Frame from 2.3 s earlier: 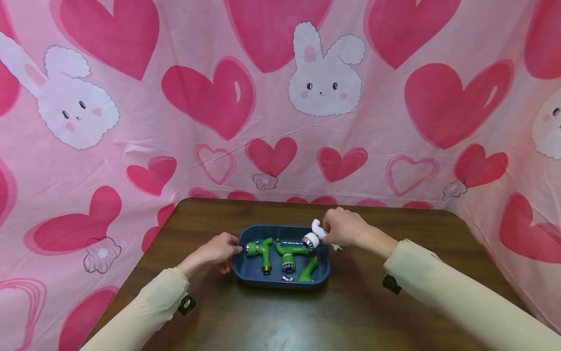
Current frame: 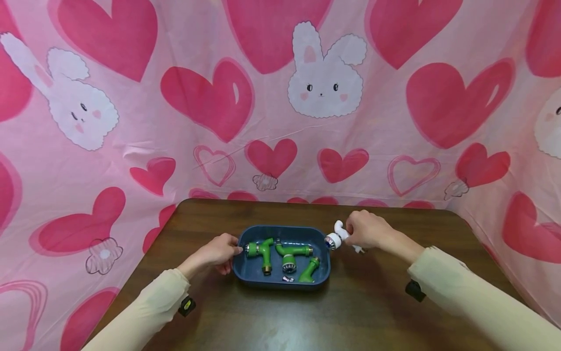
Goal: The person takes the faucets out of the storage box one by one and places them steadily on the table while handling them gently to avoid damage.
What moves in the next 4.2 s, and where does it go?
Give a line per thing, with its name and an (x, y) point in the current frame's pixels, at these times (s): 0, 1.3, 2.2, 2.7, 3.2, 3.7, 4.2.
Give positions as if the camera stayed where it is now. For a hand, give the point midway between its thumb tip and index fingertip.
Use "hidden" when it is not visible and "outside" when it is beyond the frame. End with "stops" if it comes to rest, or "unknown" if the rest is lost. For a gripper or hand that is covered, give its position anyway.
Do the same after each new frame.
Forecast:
white faucet: (342, 236) (351, 240) (351, 245) (351, 247) (351, 249) stops
right hand: (350, 243) (361, 247) (361, 251) (360, 253) (361, 256) (361, 258) (362, 261)

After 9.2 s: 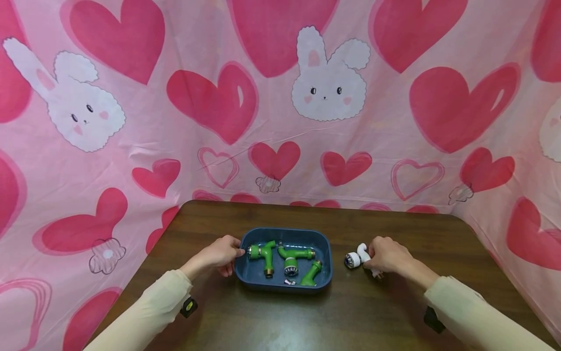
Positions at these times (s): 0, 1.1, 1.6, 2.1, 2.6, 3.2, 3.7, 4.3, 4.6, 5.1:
right hand: (371, 268) (369, 262) (370, 260) (371, 257) (370, 255) (366, 251) (364, 250) (359, 246) (356, 245) (349, 241)

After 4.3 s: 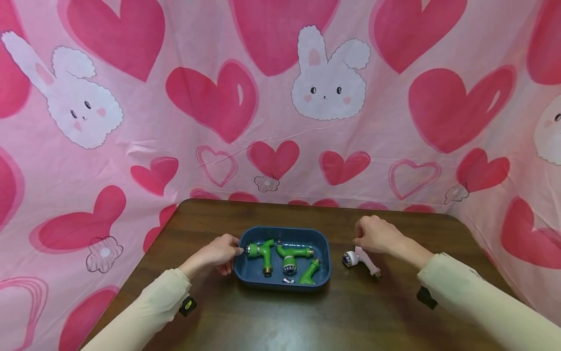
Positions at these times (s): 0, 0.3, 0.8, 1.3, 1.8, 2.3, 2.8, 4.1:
right hand: (357, 245) (354, 244) (348, 240) (344, 238) (340, 237) (337, 235) (334, 234) (322, 236)

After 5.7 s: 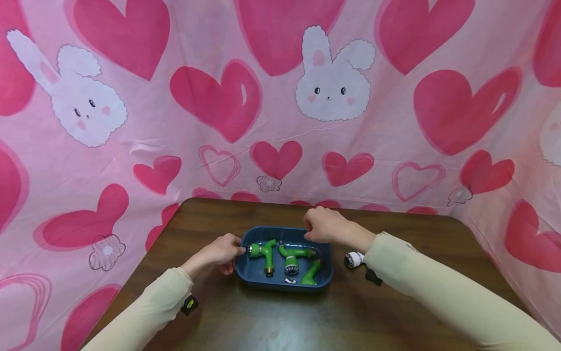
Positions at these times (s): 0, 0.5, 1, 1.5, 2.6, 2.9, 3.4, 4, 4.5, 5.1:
right hand: (307, 239) (302, 240) (297, 243) (294, 244) (289, 245) (290, 242) (293, 243) (294, 246) (297, 250) (297, 251)

